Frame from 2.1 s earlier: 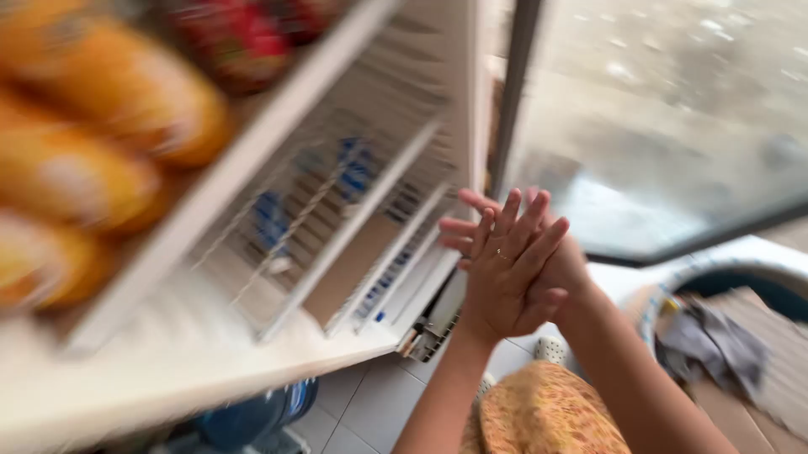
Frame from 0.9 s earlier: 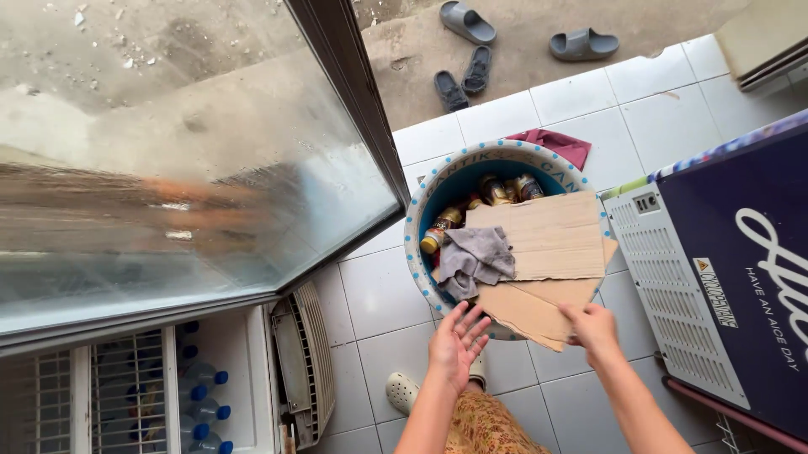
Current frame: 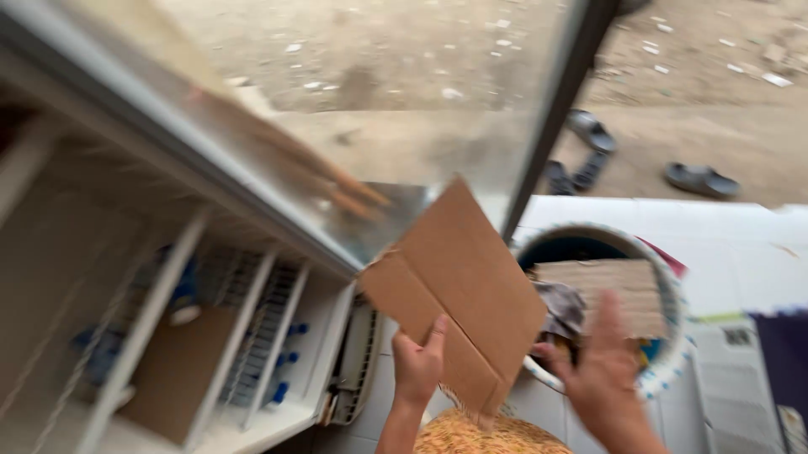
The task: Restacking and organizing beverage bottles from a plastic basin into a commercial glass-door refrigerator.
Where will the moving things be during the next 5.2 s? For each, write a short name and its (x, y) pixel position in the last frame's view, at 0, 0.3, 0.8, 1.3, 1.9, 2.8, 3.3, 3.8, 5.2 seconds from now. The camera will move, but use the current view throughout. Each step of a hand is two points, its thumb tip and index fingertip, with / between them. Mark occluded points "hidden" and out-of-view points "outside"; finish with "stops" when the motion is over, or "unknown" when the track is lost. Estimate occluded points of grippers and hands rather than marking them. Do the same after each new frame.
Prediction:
smooth brown cardboard sheet: (454, 296) (347, 333) (157, 341) (105, 268) (101, 276) (114, 299) (80, 300) (64, 276) (64, 276)
ribbed cardboard sheet: (606, 296) (606, 296) (606, 296) (606, 296) (606, 296) (606, 296) (606, 296) (606, 296) (675, 242)
left hand: (441, 316)/(443, 315) (345, 351)/(346, 340) (100, 320)/(28, 297) (158, 316)/(138, 286) (127, 307)/(106, 296) (113, 330)/(72, 339) (112, 293)/(52, 297) (390, 255)/(388, 228) (556, 281)/(538, 260)
right hand: (539, 350)/(605, 295) (475, 303)/(484, 294) (287, 279)/(287, 264) (182, 269)/(202, 249) (155, 245)/(138, 230) (132, 277)/(141, 249) (115, 274)/(103, 250) (482, 258)/(476, 255) (732, 271)/(732, 273)

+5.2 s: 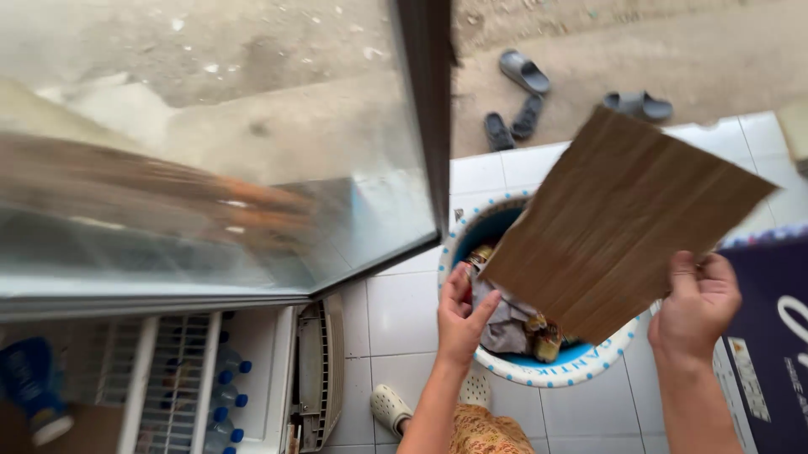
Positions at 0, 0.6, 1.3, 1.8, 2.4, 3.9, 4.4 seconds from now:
ribbed cardboard sheet: (619, 227) outside outside outside outside hidden hidden
left hand: (493, 296)/(472, 268) outside/(184, 453) outside outside outside (454, 301)/(469, 320) (493, 311)/(489, 333)
right hand: (683, 250)/(683, 251) (305, 357)/(292, 317) outside outside outside (572, 337)/(577, 320) (544, 328)/(567, 320)

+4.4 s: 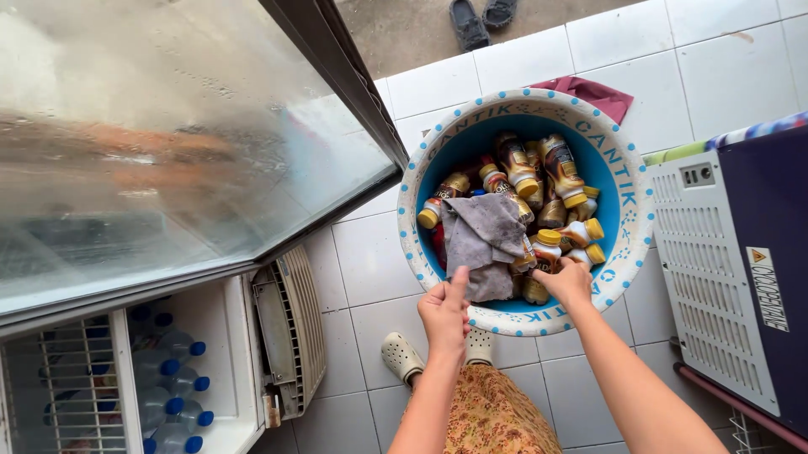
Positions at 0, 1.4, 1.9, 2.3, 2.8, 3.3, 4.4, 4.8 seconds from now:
yellow-capped coffee bottle: (578, 260) outside outside outside outside hidden hidden hidden
left hand: (467, 276)/(463, 304) outside outside outside outside outside outside (394, 286)/(393, 276)
right hand: (533, 273)/(559, 260) outside outside outside outside outside (3, 374)/(16, 375) (447, 234)/(449, 221)

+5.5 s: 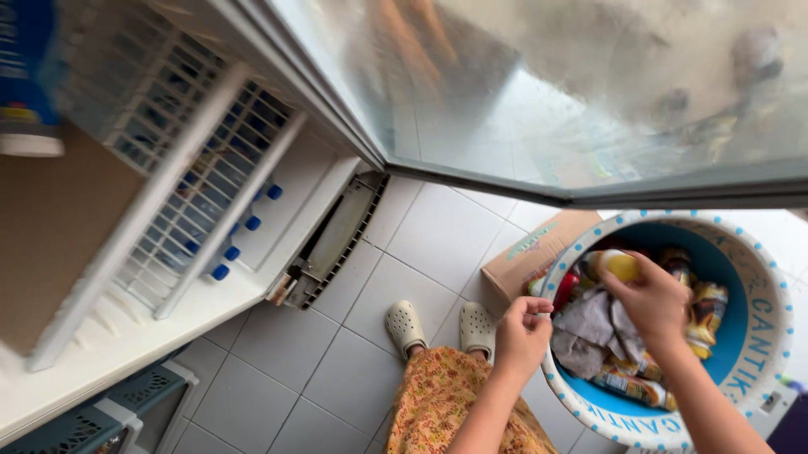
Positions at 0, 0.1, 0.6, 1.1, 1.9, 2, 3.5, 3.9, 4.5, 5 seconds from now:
yellow-capped coffee bottle: (609, 266) (634, 281) (105, 383) hidden hidden hidden hidden hidden hidden hidden
yellow-capped coffee bottle: (650, 367) (650, 367) hidden hidden hidden hidden (700, 388) outside hidden hidden
left hand: (547, 317)/(548, 305) (558, 322)/(554, 299) (267, 388)/(60, 303) outside outside unknown
right hand: (604, 271)/(626, 253) (641, 282)/(662, 261) (186, 354)/(212, 252) outside outside outside (679, 388)/(699, 372) outside/(728, 423) unknown

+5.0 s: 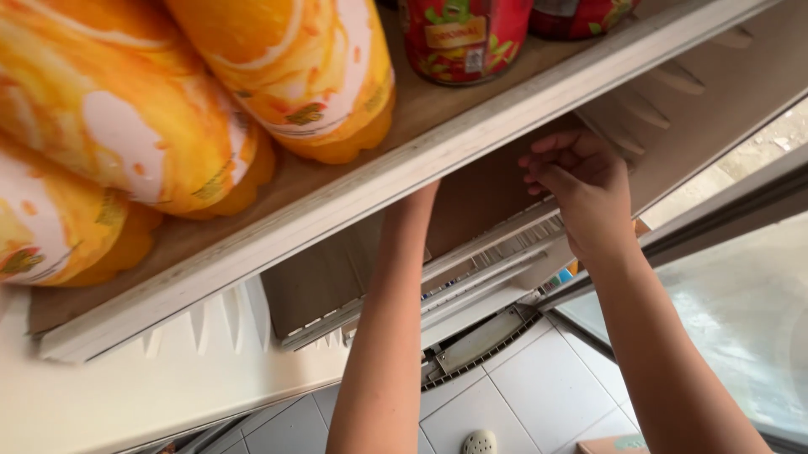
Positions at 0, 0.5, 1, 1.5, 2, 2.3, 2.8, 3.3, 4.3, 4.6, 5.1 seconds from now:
yellow-capped coffee bottle: outside outside outside outside outside outside (410, 215) hidden hidden hidden hidden
left hand: (438, 142)/(420, 126) (457, 132)/(424, 114) outside outside outside outside (443, 228)/(383, 205) (373, 168)/(341, 151) outside outside outside
right hand: (538, 168)/(539, 148) (556, 174)/(562, 151) outside outside outside outside (552, 295)/(542, 275) (472, 201)/(464, 202) outside outside outside

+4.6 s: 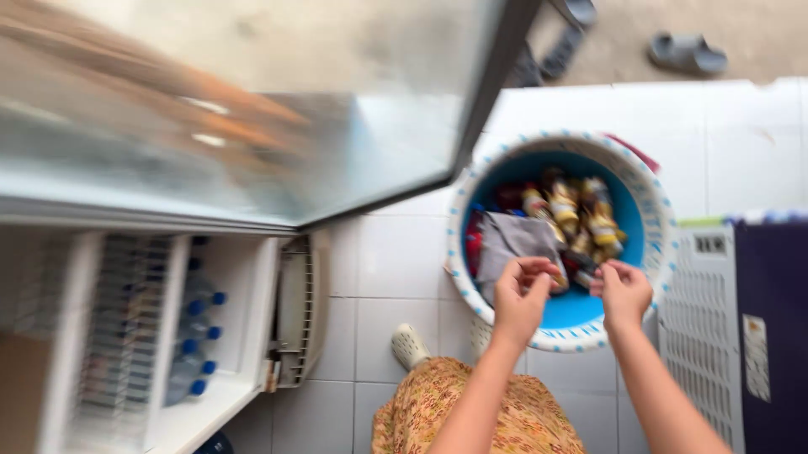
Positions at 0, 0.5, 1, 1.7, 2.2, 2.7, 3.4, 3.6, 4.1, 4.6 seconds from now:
yellow-capped coffee bottle: (598, 214) (602, 209) (585, 237) outside outside outside stops
yellow-capped coffee bottle: (562, 202) (562, 202) (562, 202) (562, 202) (562, 202) (562, 202) (562, 202) (562, 202) (576, 202) (471, 267)
left hand: (548, 274)/(548, 263) (573, 255)/(578, 248) (581, 283)/(554, 216) outside outside outside (553, 269)/(551, 257) (561, 267)/(560, 259) (547, 251)/(544, 233) (476, 283)/(443, 244)
right hand: (606, 261)/(609, 259) (595, 238)/(618, 237) (599, 255)/(628, 235) outside outside outside (601, 273)/(601, 266) (581, 237)/(581, 240) (586, 216)/(597, 228) (507, 276)/(537, 261)

